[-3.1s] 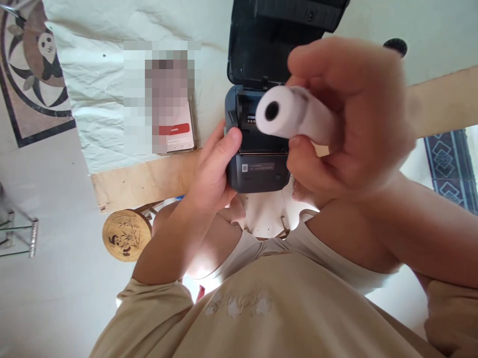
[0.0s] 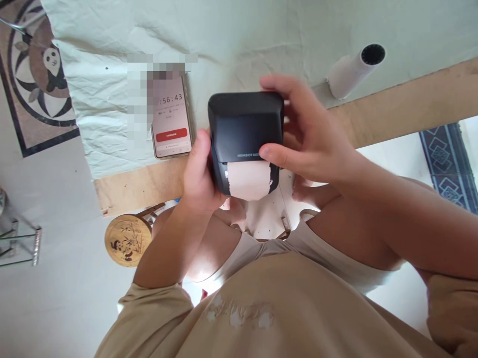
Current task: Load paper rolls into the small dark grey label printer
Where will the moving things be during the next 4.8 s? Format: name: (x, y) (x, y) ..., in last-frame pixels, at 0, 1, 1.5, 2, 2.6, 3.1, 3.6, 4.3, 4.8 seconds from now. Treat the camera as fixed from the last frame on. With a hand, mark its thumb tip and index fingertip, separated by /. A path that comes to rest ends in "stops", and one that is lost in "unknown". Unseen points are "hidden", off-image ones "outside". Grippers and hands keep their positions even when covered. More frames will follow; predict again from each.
small dark grey label printer: (246, 144) (254, 150) (256, 149) (249, 145) (250, 146) stops
white paper roll with narrow core: (249, 177) (257, 143) (264, 142) (280, 127) (302, 104) stops
white paper roll with wide black core: (356, 72) (356, 72) (356, 72) (356, 72) (356, 72) (367, 53) (320, 89) (245, 146) (252, 149)
left hand: (207, 121)/(245, 123) (204, 120)/(247, 124) (239, 137)/(248, 116) (214, 126)/(243, 124) (217, 128)/(244, 127) (222, 128)/(240, 118) (221, 130)/(239, 117) (227, 140)/(240, 134) (245, 158)/(237, 118)
right hand: (261, 153)/(258, 86) (306, 91)/(303, 93) (267, 145)/(270, 136) unknown

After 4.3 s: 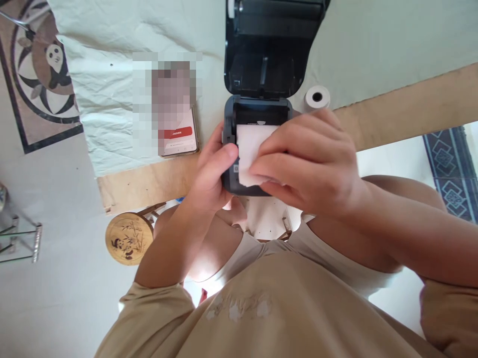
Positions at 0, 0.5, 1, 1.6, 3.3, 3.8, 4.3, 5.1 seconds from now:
small dark grey label printer: (258, 146) (262, 146) (256, 145) (253, 140) (255, 143) (259, 139) (251, 137) (252, 138)
white paper roll with narrow core: (315, 101) (315, 101) (315, 101) (315, 101) (315, 101) (315, 101) (315, 101) (334, 97)
white paper roll with wide black core: (255, 145) (261, 148) (252, 188) (256, 174) (323, 105) (403, 61) (377, 65) (377, 65)
left hand: (235, 139)/(248, 134) (253, 158)/(245, 117) (235, 147)/(249, 118) (243, 137)/(243, 108) (229, 123)/(250, 117) (228, 121)/(251, 113) (214, 116)/(245, 111) (221, 121)/(245, 120)
right hand: (261, 171)/(267, 170) (296, 129)/(285, 97) (268, 165)/(266, 81) (270, 147)/(267, 84) (314, 128)/(319, 62) (353, 92)/(369, 59) (317, 121)/(314, 61) (322, 97)/(318, 65)

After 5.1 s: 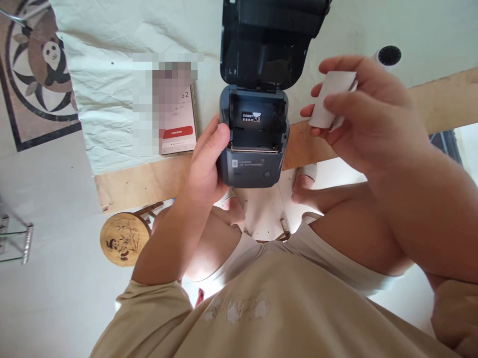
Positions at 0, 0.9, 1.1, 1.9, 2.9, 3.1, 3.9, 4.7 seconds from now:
small dark grey label printer: (253, 137) (252, 139) (255, 139) (260, 140) (254, 138) (254, 137) (256, 140) (262, 145)
white paper roll with narrow core: (332, 99) (260, 135) (257, 140) (264, 143) (254, 174) (255, 173) (257, 142) (275, 138)
left hand: (223, 119)/(246, 120) (234, 128)/(248, 114) (250, 145)/(245, 113) (259, 162)/(241, 97) (238, 138)/(239, 108) (220, 121)/(242, 107) (228, 119)/(250, 117) (244, 134)/(258, 116)
right hand: (321, 98)/(318, 69) (277, 145)/(272, 149) (258, 174)/(262, 173) unknown

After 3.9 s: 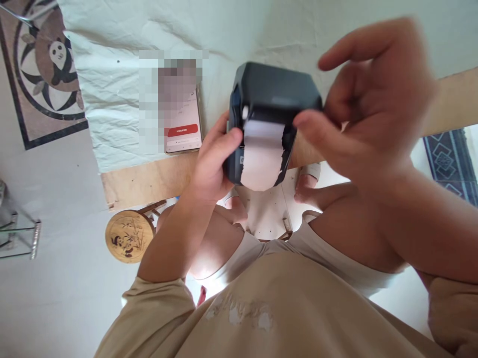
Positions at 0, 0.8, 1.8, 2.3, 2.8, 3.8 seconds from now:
white paper roll with narrow core: (264, 139) (282, 136) (328, 101) (328, 101) hidden hidden
white paper roll with wide black core: (380, 68) (380, 68) (380, 68) (337, 93) (296, 117) (270, 142)
left hand: (235, 116)/(256, 115) (252, 131)/(265, 113) (241, 122)/(257, 113) (243, 121)/(259, 114) (243, 124)/(256, 110) (263, 160)/(254, 114)
right hand: (296, 122)/(310, 76) (293, 151)/(288, 124) (335, 112)/(346, 53) unknown

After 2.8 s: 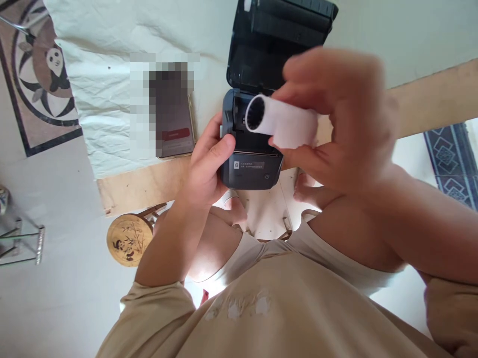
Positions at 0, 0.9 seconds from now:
white paper roll with wide black core: (282, 120) (257, 147)
left hand: (229, 129)/(244, 114) (252, 164)/(243, 117)
right hand: (283, 135)/(271, 94) (324, 91)/outside

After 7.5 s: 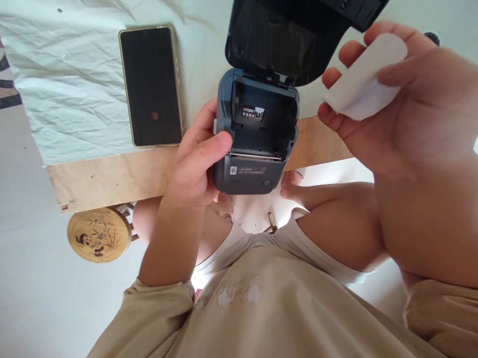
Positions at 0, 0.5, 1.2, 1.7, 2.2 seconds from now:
white paper roll with narrow core: (364, 76) (275, 109) (258, 146) (262, 143) (258, 171)
left hand: (224, 129)/(242, 101) (222, 126)/(245, 105) (248, 148)/(244, 123) (254, 181)/(221, 78) (251, 188)/(222, 83)
right hand: (356, 88)/(356, 38) (285, 128)/(254, 73) (267, 185)/(268, 188) unknown

